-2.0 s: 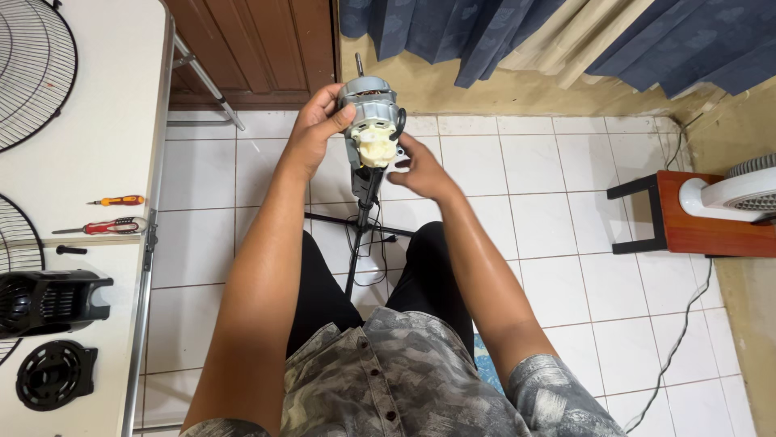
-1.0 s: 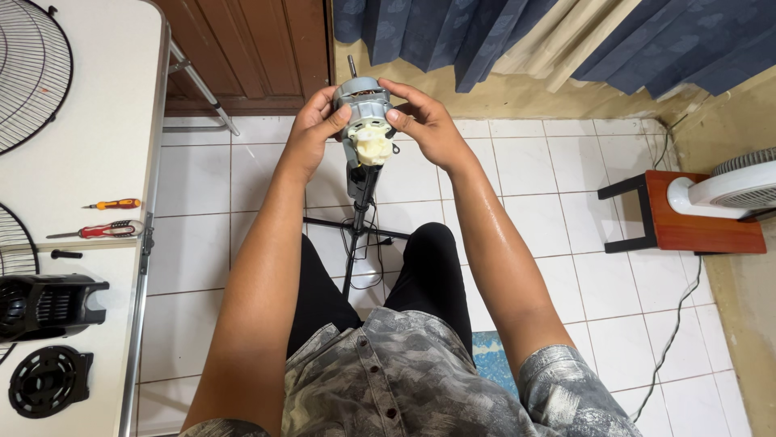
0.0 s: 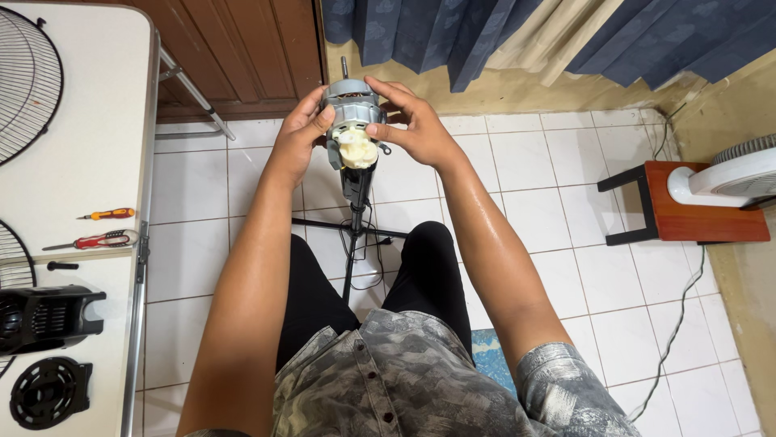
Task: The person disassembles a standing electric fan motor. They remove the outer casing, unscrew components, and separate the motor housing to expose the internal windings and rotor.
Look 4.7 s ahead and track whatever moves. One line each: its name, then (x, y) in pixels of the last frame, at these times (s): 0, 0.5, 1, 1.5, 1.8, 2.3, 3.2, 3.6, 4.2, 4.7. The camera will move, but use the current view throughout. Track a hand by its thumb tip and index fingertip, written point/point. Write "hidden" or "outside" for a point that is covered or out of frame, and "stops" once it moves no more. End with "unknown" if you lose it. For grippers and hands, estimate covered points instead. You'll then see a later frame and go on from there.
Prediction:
left hand: (331, 108)/(335, 88) (356, 134)/(335, 91) (357, 138)/(338, 93) (356, 141)/(338, 94) (341, 146)/(328, 101) (345, 141)/(338, 124) (347, 138)/(334, 83) (341, 138)/(329, 84) (336, 137)/(330, 88) (346, 137)/(342, 96)
right hand: (367, 134)/(365, 79) (381, 120)/(370, 78) (375, 130)/(367, 76) (374, 132)/(368, 80) (383, 127)/(377, 83) (385, 123)/(377, 80) (384, 121)/(377, 93) (389, 131)/(382, 104) (374, 143)/(368, 95) (379, 137)/(373, 95)

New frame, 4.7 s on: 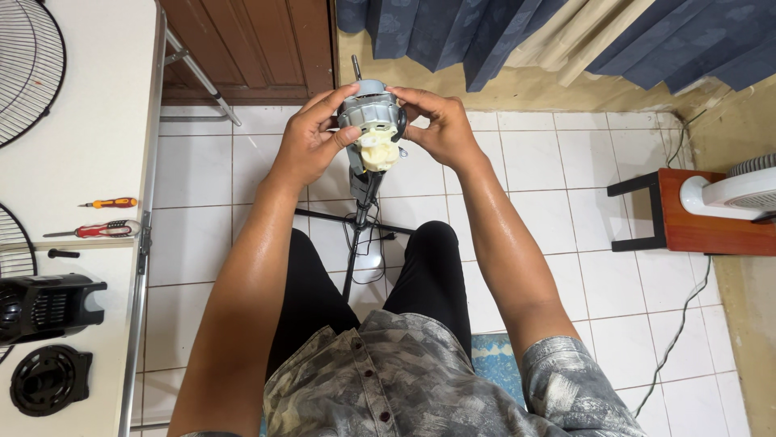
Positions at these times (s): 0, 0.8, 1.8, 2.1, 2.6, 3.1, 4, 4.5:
grey fan motor with cream gearbox: (371, 119) (361, 117) (353, 112) (353, 110) (343, 108) (355, 105) stops
left hand: (359, 130)/(357, 88) (347, 125)/(349, 88) (333, 113)/(341, 78) (330, 106)/(335, 73) (353, 135)/(327, 76) (350, 123)/(339, 68) (358, 119)/(344, 86) (355, 130)/(344, 92)
right hand: (392, 132)/(388, 87) (390, 131)/(390, 111) (376, 141)/(388, 119) (374, 140)/(388, 121) (362, 143)/(383, 119) (382, 130)/(374, 58) (378, 138)/(370, 70) (374, 141)/(369, 72)

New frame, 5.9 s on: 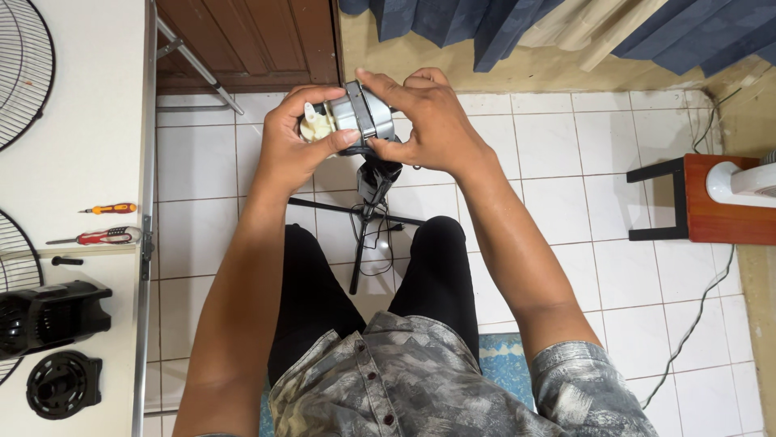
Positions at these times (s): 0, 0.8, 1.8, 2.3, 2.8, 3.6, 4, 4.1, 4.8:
grey fan motor with cream gearbox: (354, 117) (354, 120) (360, 92) (360, 90) (365, 90) (379, 109) stops
left hand: (355, 136)/(343, 95) (354, 140)/(341, 95) (364, 103)/(342, 69) (366, 97)/(342, 66) (374, 100)/(342, 71) (346, 96)/(353, 78) (351, 103)/(349, 87) stops
right hand: (376, 148)/(359, 75) (372, 154)/(367, 81) (391, 128)/(375, 76) (397, 126)/(404, 96) (376, 126)/(398, 98) (397, 132)/(400, 97) (400, 130)/(395, 90) (400, 130)/(394, 88) (417, 130)/(407, 67)

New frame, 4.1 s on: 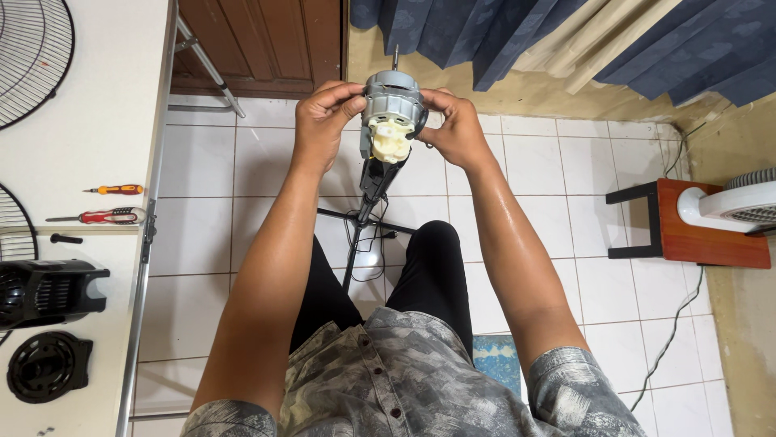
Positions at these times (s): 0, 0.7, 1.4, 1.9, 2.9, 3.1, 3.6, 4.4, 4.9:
grey fan motor with cream gearbox: (392, 110) (391, 107) (396, 109) (393, 104) (386, 101) (385, 101) (388, 98) (393, 92) (395, 93)
black fan stand: (375, 186) (375, 186) (375, 186) (372, 182) (367, 184) (368, 184) (368, 177) (367, 169) (367, 168)
left hand: (365, 103)/(364, 89) (363, 102)/(362, 86) (373, 107)/(369, 92) (369, 104)/(362, 93) (359, 93)/(355, 83) (357, 95)/(354, 82) (361, 94)/(355, 83) (363, 86)/(359, 76) (367, 87)/(362, 72)
right hand: (410, 133)/(407, 93) (428, 134)/(422, 73) (423, 122)/(420, 78) (391, 176)/(392, 142) (360, 161)/(378, 139) (362, 158)/(384, 133) (367, 174)/(379, 141) (357, 169)/(385, 130) (363, 168)/(390, 133)

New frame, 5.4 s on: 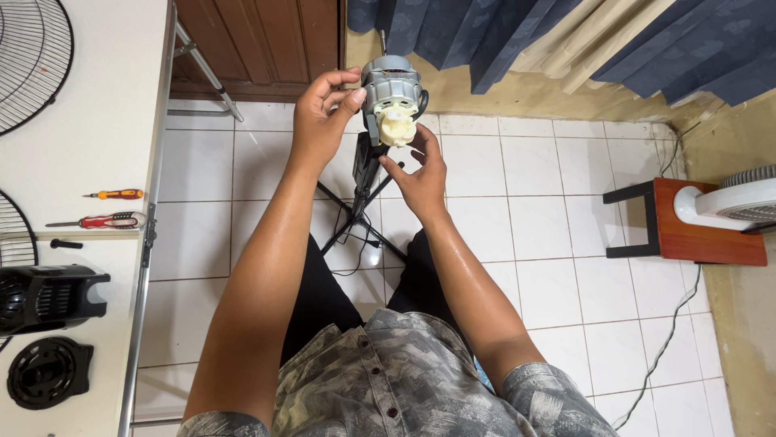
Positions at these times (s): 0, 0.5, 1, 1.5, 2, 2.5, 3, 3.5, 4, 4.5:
left hand: (361, 93)/(357, 80) (348, 110)/(344, 96) (347, 165)/(342, 149) (259, 210)/(247, 191) (144, 283)/(122, 270) (95, 374)/(74, 369) outside outside outside outside
right hand: (382, 159)/(415, 125) (393, 166)/(432, 124) (384, 187)/(405, 173) (306, 212)/(318, 189) (191, 260)/(189, 234) (120, 340)/(106, 320) (97, 406)/(83, 391) (107, 434)/(92, 423) outside outside

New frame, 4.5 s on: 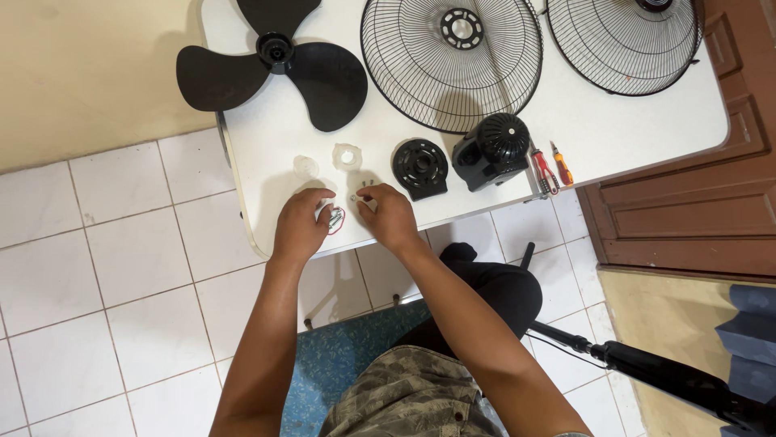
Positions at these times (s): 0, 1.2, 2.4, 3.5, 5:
red-handled screwdriver: (540, 164) (540, 164) (540, 112) (661, 304) outside
small silver screw: (354, 198) (478, 187) (620, 113) outside outside
left hand: (329, 208)/(331, 196) (460, 191)/(460, 178) (572, 128)/(573, 122) (704, 286)/(711, 282) outside/(703, 434)
right hand: (359, 206)/(360, 193) (467, 181)/(461, 188) (541, 133)/(557, 121) (662, 320)/(664, 309) outside

